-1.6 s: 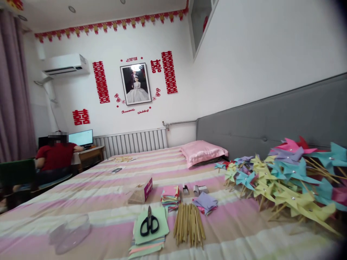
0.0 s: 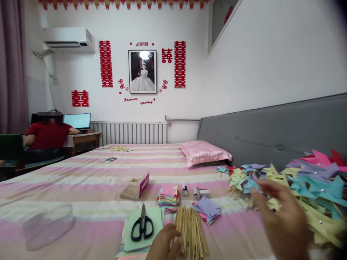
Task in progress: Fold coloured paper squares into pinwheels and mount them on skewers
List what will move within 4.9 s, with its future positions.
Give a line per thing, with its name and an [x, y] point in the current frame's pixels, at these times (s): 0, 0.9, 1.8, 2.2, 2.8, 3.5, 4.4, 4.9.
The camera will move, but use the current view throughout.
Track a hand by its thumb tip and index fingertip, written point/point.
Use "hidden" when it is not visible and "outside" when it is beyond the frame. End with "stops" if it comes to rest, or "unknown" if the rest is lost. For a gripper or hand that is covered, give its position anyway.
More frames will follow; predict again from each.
purple paper square (pinwheel): [207, 207] [203, 202] [182, 199] [178, 200] [182, 205] [185, 205] stops
left hand: [179, 239]/[183, 236] [179, 192]/[182, 194] [173, 187]/[180, 188] [176, 192]/[178, 195] [181, 194]/[182, 203] [185, 197]/[186, 204] [187, 200]/[188, 202] [186, 202]/[188, 201]

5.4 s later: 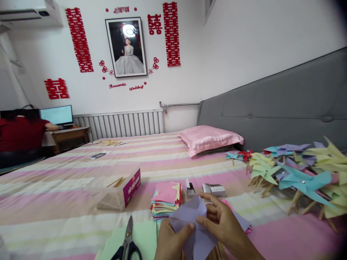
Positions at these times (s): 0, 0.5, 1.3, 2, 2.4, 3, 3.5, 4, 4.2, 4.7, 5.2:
purple paper square (pinwheel): [194, 226] [195, 225] [194, 224] [193, 224] [193, 224] [180, 215] [180, 215] [180, 213] [180, 213] [182, 212] [183, 211]
left hand: [195, 224]/[196, 221] [193, 221]/[195, 220] [193, 222]/[195, 223] [192, 218]/[198, 225] [197, 223]/[199, 225] [179, 210]/[178, 209] [179, 210]/[179, 209] [185, 211]/[184, 216] [186, 212]/[183, 218] [186, 212]/[185, 216] [187, 214]/[187, 217]
right hand: [196, 216]/[196, 197] [197, 215]/[197, 197] [198, 215]/[196, 217] [198, 218]/[198, 226] [197, 219]/[197, 226] [206, 207]/[202, 200] [195, 228]/[188, 227] [191, 221]/[193, 230] [190, 215]/[193, 226] [190, 213]/[197, 223] [189, 213]/[199, 224]

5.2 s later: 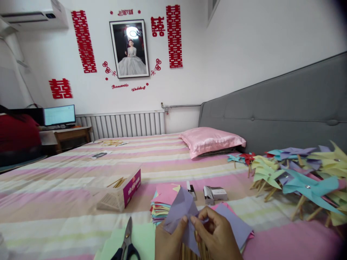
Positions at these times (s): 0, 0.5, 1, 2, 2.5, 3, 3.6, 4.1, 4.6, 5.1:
purple paper square (pinwheel): [184, 214] [185, 214] [184, 213] [194, 222] [194, 230] [196, 231] [185, 221] [179, 218] [181, 217] [183, 215]
left hand: [188, 217]/[188, 220] [188, 218]/[189, 221] [187, 217]/[187, 219] [186, 214]/[192, 220] [199, 232]/[198, 231] unknown
right hand: [190, 216]/[200, 227] [192, 215]/[202, 227] [189, 219]/[201, 227] [200, 214]/[202, 200] [198, 232]/[194, 202] [200, 215]/[198, 199] [208, 204]/[209, 197] [194, 241]/[181, 231] [185, 231]/[185, 236] [187, 219]/[191, 232]

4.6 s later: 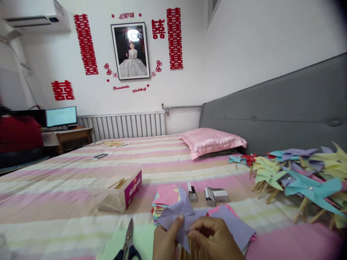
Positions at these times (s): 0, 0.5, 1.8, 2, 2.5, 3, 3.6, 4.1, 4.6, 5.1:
purple paper square (pinwheel): [182, 218] [184, 216] [186, 217] [187, 217] [191, 219] [196, 231] [196, 231] [195, 229] [195, 229] [181, 218]
left hand: [186, 214]/[184, 214] [188, 217]/[187, 219] [185, 216]/[186, 213] [187, 216]/[187, 210] [193, 221]/[192, 217] [192, 221]/[194, 230] [197, 232]/[195, 239] [195, 225]/[194, 230] [194, 225]/[194, 231] [180, 214]/[178, 218]
right hand: [187, 232]/[187, 237] [189, 221]/[193, 233] [191, 220]/[199, 205] [193, 218]/[200, 198] [194, 219]/[197, 205] [200, 229]/[197, 212] [197, 232]/[195, 209] [199, 222]/[191, 214] [199, 213]/[194, 220] [201, 216]/[197, 211]

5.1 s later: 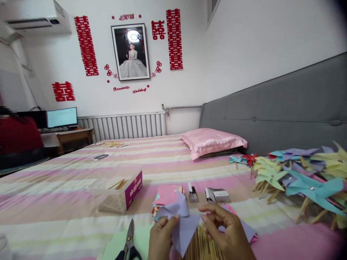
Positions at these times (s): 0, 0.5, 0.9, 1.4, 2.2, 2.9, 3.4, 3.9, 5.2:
purple paper square (pinwheel): [182, 219] [182, 219] [184, 217] [186, 214] [186, 215] [174, 212] [162, 206] stops
left hand: [181, 215]/[179, 219] [184, 216]/[181, 222] [185, 215]/[184, 228] [191, 220]/[192, 228] [192, 218]/[191, 228] [175, 212]/[174, 213] [164, 208]/[161, 213] [160, 207]/[157, 212] [162, 208]/[159, 214]
right hand: [202, 216]/[198, 212] [190, 240]/[182, 238] [189, 222]/[189, 233] [191, 220]/[195, 232] [190, 222]/[193, 236] [216, 206]/[214, 205] [223, 215]/[217, 204] [212, 211]/[206, 205] [214, 210]/[209, 208]

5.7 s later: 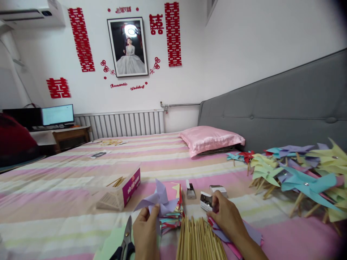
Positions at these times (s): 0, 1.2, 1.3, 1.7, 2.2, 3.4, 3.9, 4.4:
purple paper square (pinwheel): [158, 202] [159, 203] [160, 203] [159, 202] [160, 203] [179, 210] [185, 216] [184, 215]
small open box of pins: [207, 202] [213, 195] [214, 193] [240, 189] [236, 203] [238, 206] stops
small silver pin: hidden hidden hidden hidden hidden [201, 201] [188, 220] hidden
left hand: [161, 204]/[157, 210] [163, 204]/[159, 208] [163, 204]/[159, 208] [163, 205]/[159, 207] [163, 205]/[159, 209] [180, 212]/[180, 215] [191, 221]/[186, 227] [191, 218]/[187, 226]
right hand: [213, 210]/[213, 205] [219, 193]/[216, 197] [220, 192]/[217, 196] [240, 193]/[238, 195] [240, 209]/[232, 204] [202, 201]/[201, 202] [190, 222]/[185, 222] [191, 223]/[181, 220]

